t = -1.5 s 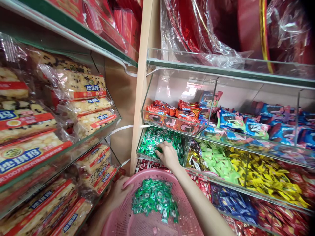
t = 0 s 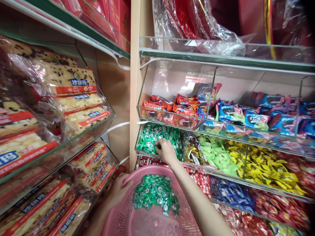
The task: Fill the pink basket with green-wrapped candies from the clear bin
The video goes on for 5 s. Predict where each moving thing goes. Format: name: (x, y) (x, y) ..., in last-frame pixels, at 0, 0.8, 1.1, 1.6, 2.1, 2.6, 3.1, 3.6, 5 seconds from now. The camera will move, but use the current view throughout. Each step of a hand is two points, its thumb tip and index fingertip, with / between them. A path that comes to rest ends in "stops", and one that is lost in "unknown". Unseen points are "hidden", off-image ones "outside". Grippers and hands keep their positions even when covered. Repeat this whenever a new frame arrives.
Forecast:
green-wrapped candy: (158, 147) (161, 148) (152, 172) hidden hidden hidden hidden hidden hidden
green-wrapped candy: hidden hidden hidden hidden hidden hidden (165, 148) (166, 148) (162, 175)
right hand: (157, 149)/(155, 145) (160, 147)/(157, 146) (154, 173)/(150, 174) (157, 174)/(154, 176) (160, 177)/(155, 178) (158, 173)/(154, 173) (165, 150)/(167, 144) (170, 151)/(168, 145) (164, 176)/(162, 177)

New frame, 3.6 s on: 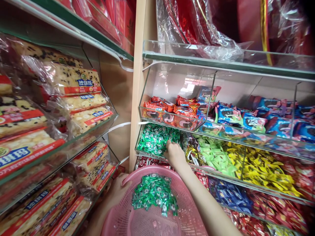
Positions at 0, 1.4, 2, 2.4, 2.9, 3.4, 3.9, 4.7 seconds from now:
green-wrapped candy: (165, 149) (162, 175) hidden hidden hidden hidden hidden hidden
green-wrapped candy: hidden hidden hidden (161, 148) (157, 156) (150, 176) hidden hidden
right hand: (170, 152)/(168, 146) (164, 176)/(161, 177) (159, 147)/(161, 147) (162, 151)/(162, 147) (157, 159)/(155, 155) (152, 178)/(148, 176) (150, 179)/(147, 176) (151, 159)/(151, 160)

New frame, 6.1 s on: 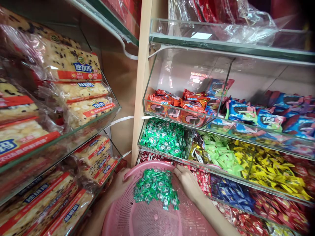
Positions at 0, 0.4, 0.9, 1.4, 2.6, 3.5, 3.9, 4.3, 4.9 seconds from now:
green-wrapped candy: hidden hidden hidden (167, 146) (159, 173) hidden hidden hidden hidden
right hand: (174, 172)/(174, 177) (177, 175)/(174, 178) (165, 166)/(164, 169) (175, 148)/(168, 147) (158, 176)/(156, 172) (167, 173)/(163, 169) (167, 174)/(165, 172) (172, 174)/(169, 171) (162, 173)/(163, 171)

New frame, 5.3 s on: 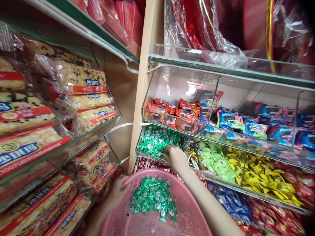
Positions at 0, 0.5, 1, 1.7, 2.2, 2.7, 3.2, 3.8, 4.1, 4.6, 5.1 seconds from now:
pink plastic basket: (153, 212) (153, 212) (152, 197) (151, 210) (151, 211) (151, 211) (150, 210) (150, 210) (150, 209) (152, 200) hidden
green-wrapped candy: hidden hidden (167, 152) (147, 174) hidden hidden hidden hidden hidden hidden hidden
green-wrapped candy: hidden hidden hidden hidden hidden hidden (162, 144) (153, 176) hidden hidden hidden
right hand: (165, 153)/(166, 153) (167, 153)/(168, 153) (170, 152)/(168, 153) (156, 178)/(153, 177) (158, 178)/(159, 182) (155, 175)/(155, 174) (162, 144)/(162, 145) (155, 175)/(155, 178) (153, 176)/(154, 180) (151, 182)/(151, 181) (159, 148)/(154, 146)

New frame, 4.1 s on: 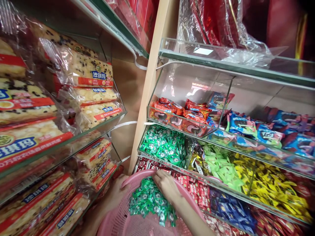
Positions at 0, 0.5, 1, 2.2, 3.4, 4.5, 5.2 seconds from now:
pink plastic basket: (150, 212) (152, 203) hidden (149, 218) (150, 217) (151, 222) (151, 222)
green-wrapped candy: hidden hidden (161, 149) (160, 179) hidden hidden hidden
right hand: (154, 178)/(155, 182) (152, 184)/(152, 182) (162, 149)/(157, 147) (162, 179)/(159, 183) (158, 164)/(157, 165) (153, 180)/(152, 180) (153, 181)/(151, 180)

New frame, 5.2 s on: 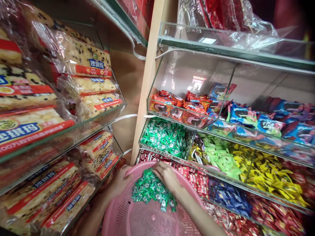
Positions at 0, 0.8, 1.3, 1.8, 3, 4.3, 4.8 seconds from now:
green-wrapped candy: hidden (153, 140) (163, 139) (163, 140) hidden hidden hidden
right hand: (154, 170)/(152, 170) (150, 140)/(154, 140) (159, 137)/(158, 139) (163, 141)/(159, 140) (165, 171)/(163, 171) (155, 170)/(152, 172) (151, 172)/(150, 169)

